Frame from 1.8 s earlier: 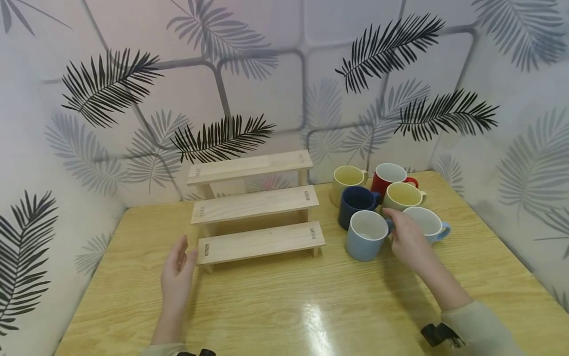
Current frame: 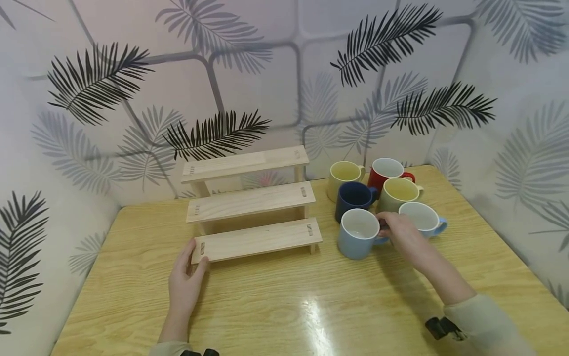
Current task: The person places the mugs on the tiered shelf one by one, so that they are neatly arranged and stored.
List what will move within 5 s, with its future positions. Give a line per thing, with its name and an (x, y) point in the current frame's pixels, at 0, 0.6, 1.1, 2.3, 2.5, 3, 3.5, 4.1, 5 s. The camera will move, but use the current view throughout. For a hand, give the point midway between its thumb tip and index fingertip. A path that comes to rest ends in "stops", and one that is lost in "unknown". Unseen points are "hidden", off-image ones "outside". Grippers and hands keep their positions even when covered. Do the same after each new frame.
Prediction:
light blue mug: (358, 233) (356, 236) (357, 236) (356, 236) (355, 236) (351, 230) (337, 215) (304, 192) (255, 160)
right hand: (369, 222) (371, 229) (371, 231) (371, 231) (370, 230) (367, 222) (354, 206) (323, 182) (277, 150)

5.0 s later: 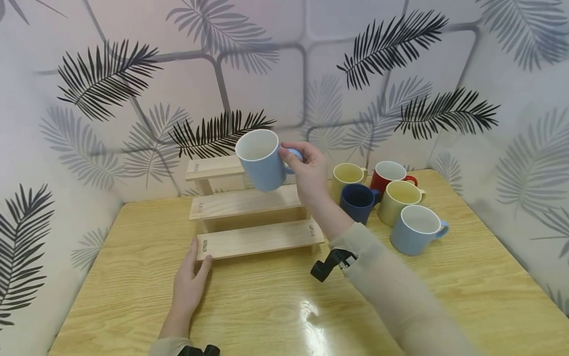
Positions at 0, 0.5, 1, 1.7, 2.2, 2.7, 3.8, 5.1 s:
light blue mug: (261, 159) (234, 151) (218, 148) (204, 150) (208, 149) stops
right hand: (282, 150) (255, 141) (239, 139) (224, 138) (228, 137) (232, 139) (261, 151) (354, 201)

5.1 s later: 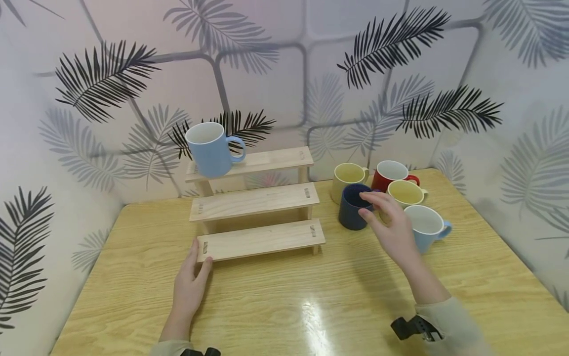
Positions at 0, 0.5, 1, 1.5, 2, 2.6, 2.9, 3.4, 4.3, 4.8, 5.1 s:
light blue mug: (422, 227) (422, 227) (422, 227) (422, 227) (418, 229) (417, 230) (416, 232) (402, 233) (388, 233) (369, 224) (350, 210)
right hand: (355, 202) (386, 210) (418, 214) (431, 216) (431, 218) (427, 222) (427, 230) (416, 234) (400, 235) (385, 226) (368, 212)

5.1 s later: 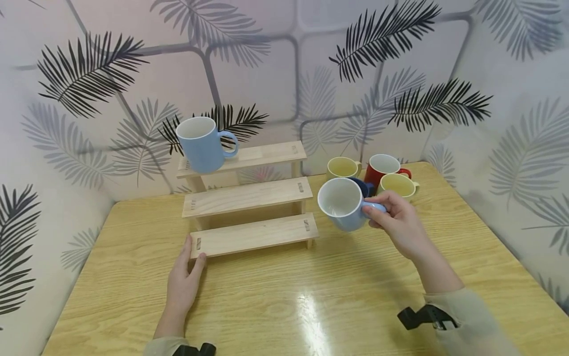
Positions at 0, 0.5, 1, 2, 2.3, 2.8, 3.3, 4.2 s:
light blue mug: (342, 204) (311, 167) (285, 142) (267, 131) (269, 129) stops
right hand: (361, 206) (331, 169) (305, 142) (284, 126) (287, 123) (292, 126) (294, 127) (325, 151)

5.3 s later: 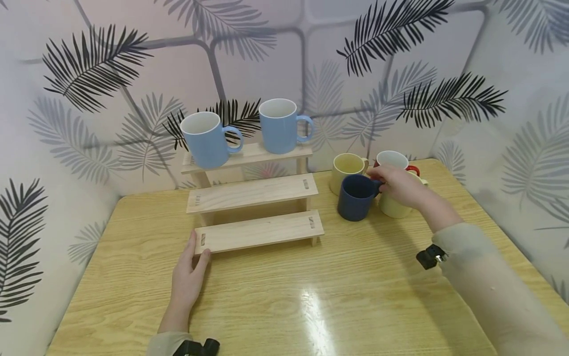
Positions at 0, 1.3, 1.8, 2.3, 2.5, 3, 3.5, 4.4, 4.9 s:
dark blue mug: (356, 197) (355, 198) (353, 203) (351, 208) (351, 208) (351, 208) (351, 208) (344, 209) (345, 199)
right hand: (368, 181) (366, 189) (366, 197) (366, 206) (365, 206) (364, 209) (364, 208) (358, 210) (360, 203)

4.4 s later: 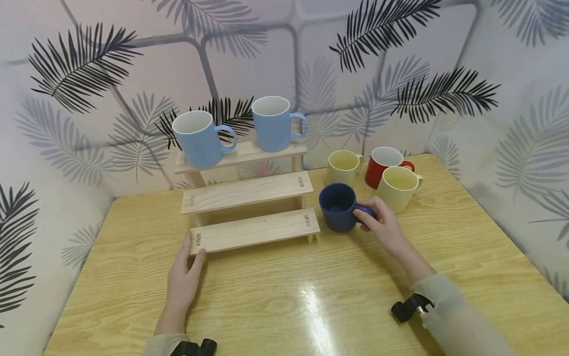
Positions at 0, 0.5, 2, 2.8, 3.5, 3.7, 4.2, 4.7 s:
dark blue mug: (339, 207) (338, 196) (231, 183) (205, 181) (201, 182) stops
right hand: (353, 207) (355, 200) (256, 183) (230, 179) (227, 180) (226, 179) (224, 177) (223, 175)

